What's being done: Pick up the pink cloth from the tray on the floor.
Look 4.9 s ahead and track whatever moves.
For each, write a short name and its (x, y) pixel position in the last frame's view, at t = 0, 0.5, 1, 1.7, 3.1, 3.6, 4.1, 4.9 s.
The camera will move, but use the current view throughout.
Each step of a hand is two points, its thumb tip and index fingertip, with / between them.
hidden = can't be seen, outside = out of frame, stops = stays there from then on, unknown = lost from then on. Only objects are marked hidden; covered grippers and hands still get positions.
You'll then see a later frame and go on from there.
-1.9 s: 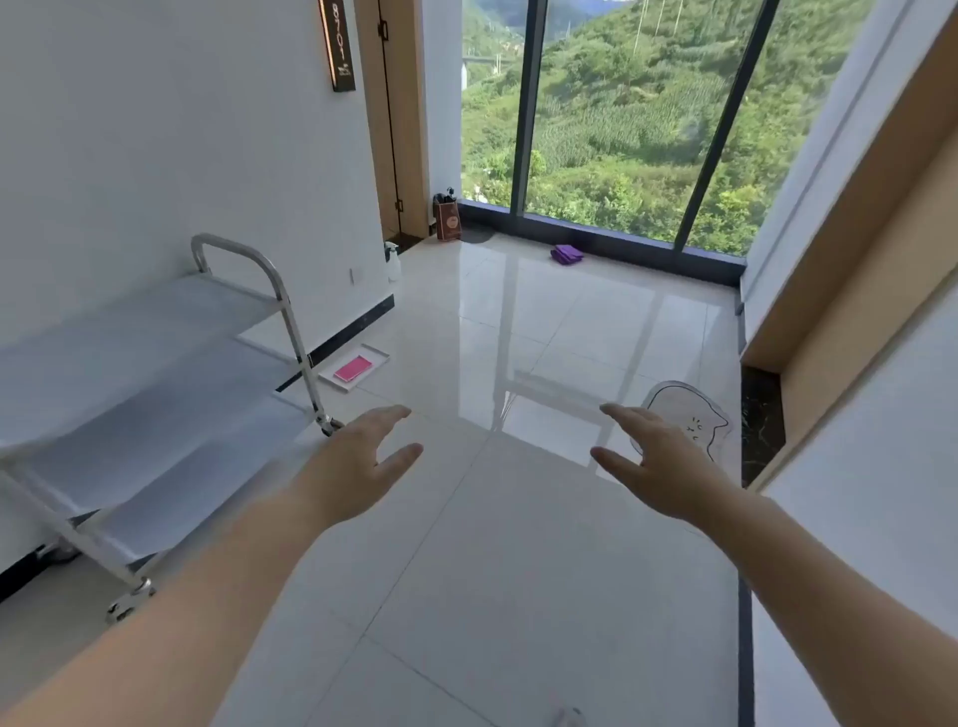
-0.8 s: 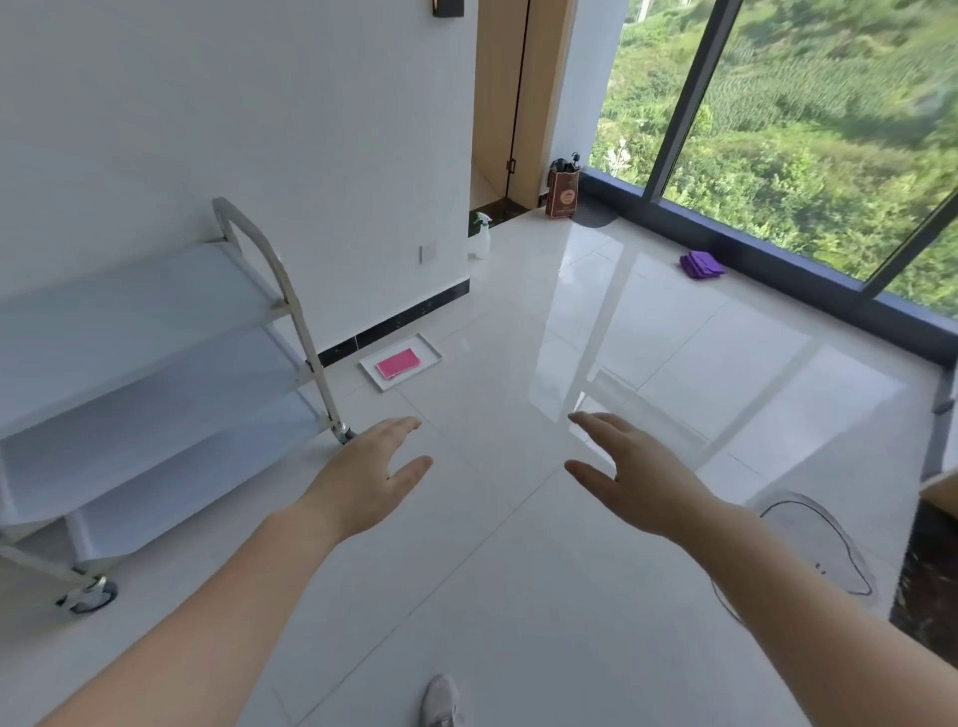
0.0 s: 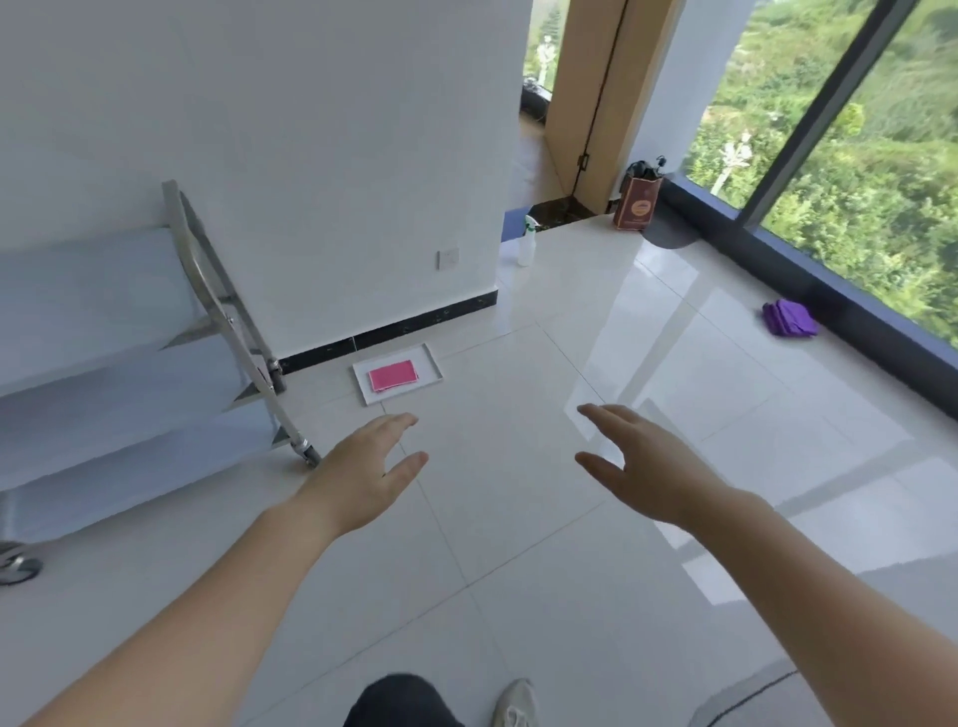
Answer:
pink cloth: (392, 376) (392, 376) (392, 376) (392, 376) (392, 376) (392, 370) (353, 302) (262, 102)
left hand: (422, 449)/(415, 410) (393, 342)/(380, 322) (379, 262)/(370, 251) (392, 222)/(377, 218) (379, 363)/(372, 358) (375, 363)/(370, 358) (346, 301)/(337, 293) (222, 103)/(221, 99)
right hand: (579, 452)/(579, 401) (492, 310)/(486, 278) (453, 234)/(448, 213) (439, 205)/(425, 195) (413, 364)/(405, 360) (406, 359)/(406, 362) (359, 281)/(347, 282) (274, 37)/(269, 43)

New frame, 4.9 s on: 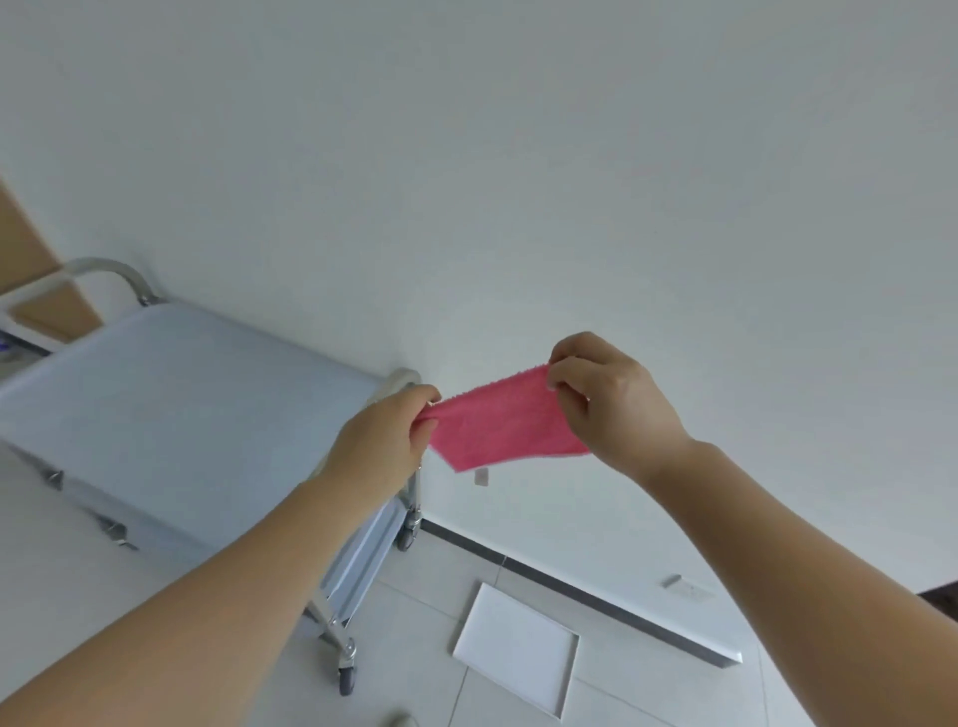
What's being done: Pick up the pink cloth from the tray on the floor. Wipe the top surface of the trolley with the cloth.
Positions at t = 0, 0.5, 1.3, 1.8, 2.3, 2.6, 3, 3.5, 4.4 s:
pink cloth: (504, 421) (327, 500) (163, 463) (209, 441) (208, 511) (233, 521) (241, 523) (282, 490) (369, 419)
left hand: (435, 415)/(441, 404) (206, 476)/(221, 462) (84, 428)/(99, 419) (147, 413)/(160, 410) (152, 442)/(172, 437) (155, 478)/(180, 462) (160, 476)/(193, 463) stops
right hand: (575, 379)/(558, 387) (435, 469)/(404, 472) (232, 449)/(228, 458) (266, 443)/(254, 450) (221, 515)/(224, 504) (205, 538)/(212, 502) (202, 535)/(212, 503) (257, 482)/(278, 456) (346, 403)/(369, 389)

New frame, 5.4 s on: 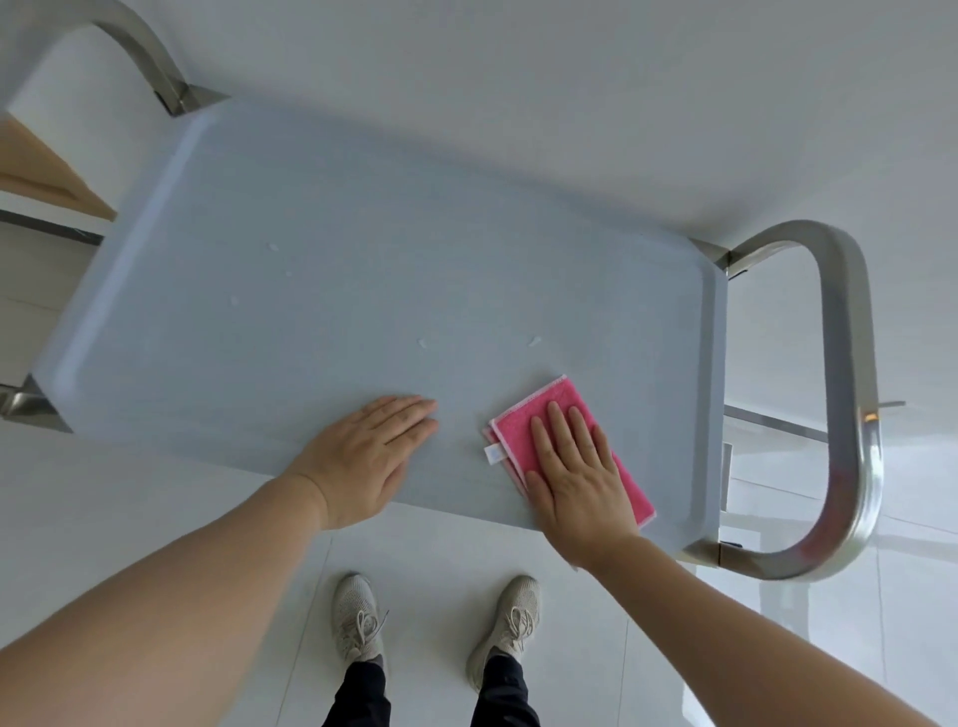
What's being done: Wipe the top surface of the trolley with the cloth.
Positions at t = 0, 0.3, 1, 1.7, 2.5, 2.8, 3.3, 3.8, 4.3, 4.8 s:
pink cloth: (570, 469) (539, 464) (601, 277) (506, 388) (472, 443) (441, 423) (501, 262) (480, 244) (377, 425) (369, 428)
left hand: (405, 449)/(423, 421) (389, 439)/(415, 403) (380, 434)/(403, 399) (378, 432)/(397, 396) (277, 403)/(295, 380) (281, 405)/(300, 377) (275, 403)/(298, 374) (271, 409)/(292, 376) (268, 400)/(279, 371) (131, 367)/(147, 342)
right hand: (530, 470)/(541, 415) (505, 479)/(490, 426) (571, 260)/(583, 224) (463, 386)/(473, 341) (426, 452)/(429, 398) (408, 443)/(389, 394) (463, 256)/(468, 212) (439, 230)/(454, 190) (331, 422)/(350, 367) (324, 426)/(342, 367)

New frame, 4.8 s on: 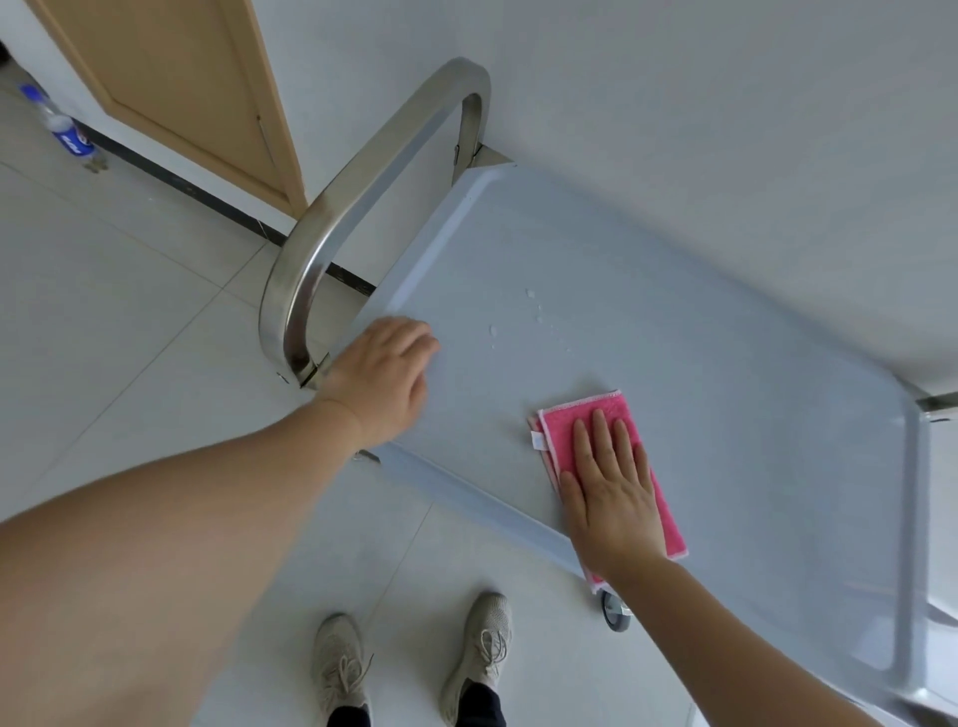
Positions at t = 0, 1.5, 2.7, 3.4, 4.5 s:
pink cloth: (609, 486) (612, 286) (533, 338) (531, 215) (453, 305)
left hand: (415, 372)/(422, 352) (414, 372)/(422, 347) (404, 364)/(412, 333) (399, 368)/(407, 339) (378, 421)/(401, 411)
right hand: (568, 472)/(582, 419) (580, 267)/(591, 234) (498, 326)/(499, 284) (498, 198)/(505, 164) (410, 308)/(402, 260)

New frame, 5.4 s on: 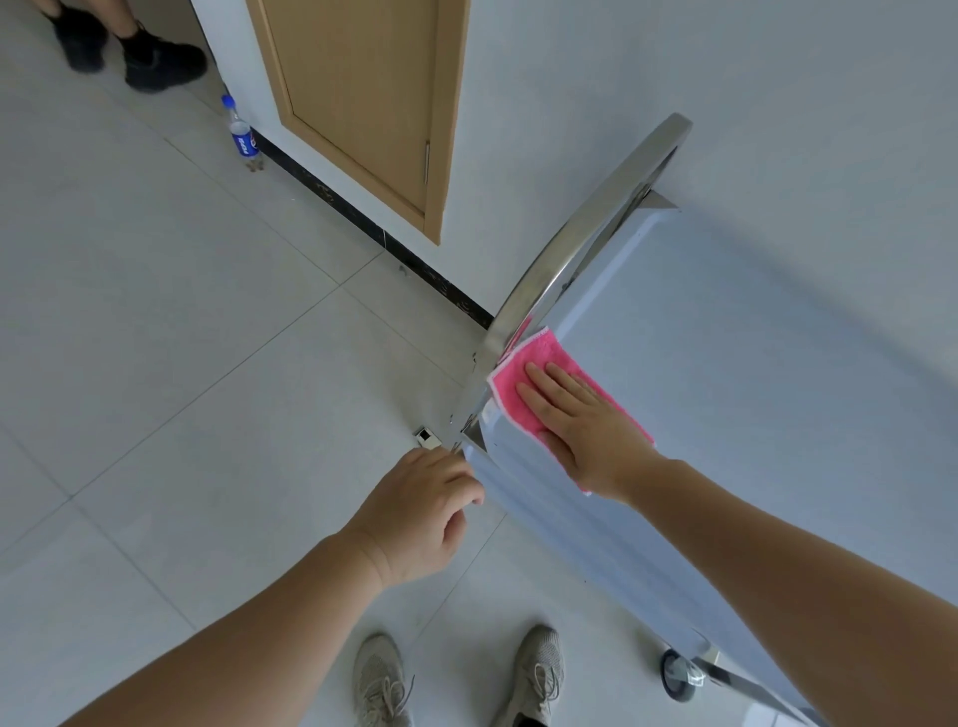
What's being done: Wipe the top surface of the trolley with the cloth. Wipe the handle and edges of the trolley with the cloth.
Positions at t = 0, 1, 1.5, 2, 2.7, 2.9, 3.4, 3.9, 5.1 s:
pink cloth: (566, 409) (502, 497) (492, 394) (505, 390) (593, 463) (647, 504) (756, 593) (880, 693) outside
left hand: (450, 511)/(472, 509) (465, 469)/(493, 444) (463, 365)/(449, 369) (492, 377)/(514, 398) (598, 455)/(598, 467) (654, 499)/(641, 505) (766, 590)/(742, 577) (893, 690)/(846, 671) outside
right hand: (534, 432)/(520, 380) (519, 498)/(506, 485) (520, 404)/(519, 402) (628, 556)/(614, 529) (842, 706)/(823, 676) outside outside outside outside

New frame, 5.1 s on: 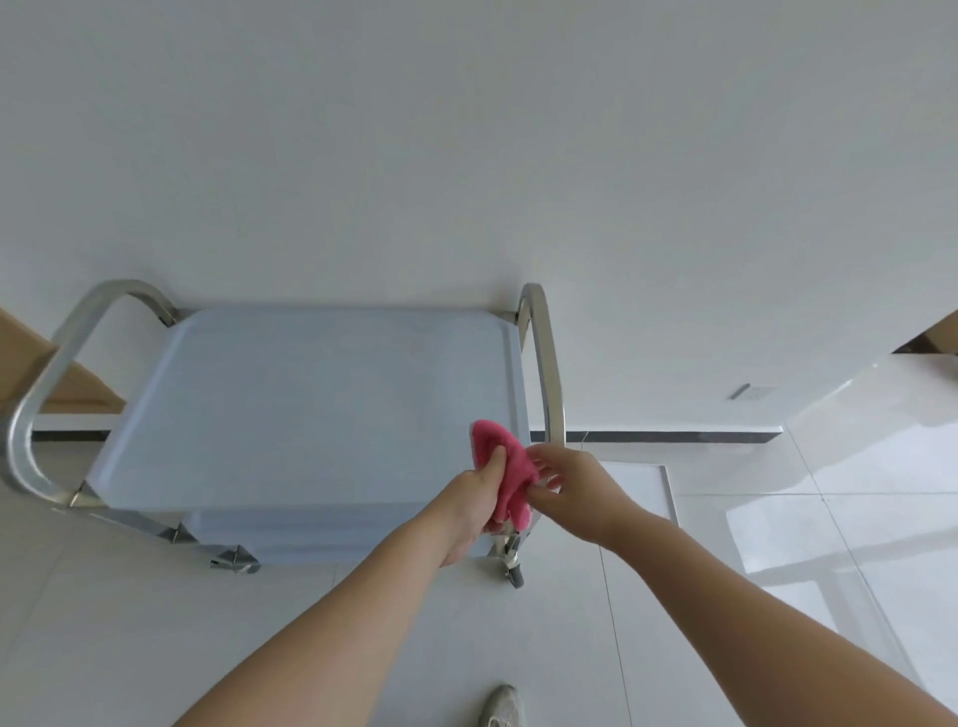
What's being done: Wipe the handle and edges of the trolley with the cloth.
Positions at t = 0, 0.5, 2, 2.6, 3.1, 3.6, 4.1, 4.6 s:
pink cloth: (504, 471) (507, 499) (535, 403) (529, 335) (516, 303) (518, 305) (343, 311) outside
left hand: (505, 444)/(531, 498) (454, 472)/(465, 481) (389, 420)/(410, 406) (409, 343)/(425, 332) (395, 321)/(407, 308) (370, 315)/(382, 303) (277, 305)/(285, 288) outside/(4, 394)
right hand: (531, 491)/(512, 478) (567, 488)/(540, 474) (543, 398)/(568, 374) (535, 326)/(560, 304) (517, 303)/(520, 305) (525, 296)/(529, 292) (344, 299)/(344, 293) (73, 415)/(48, 374)

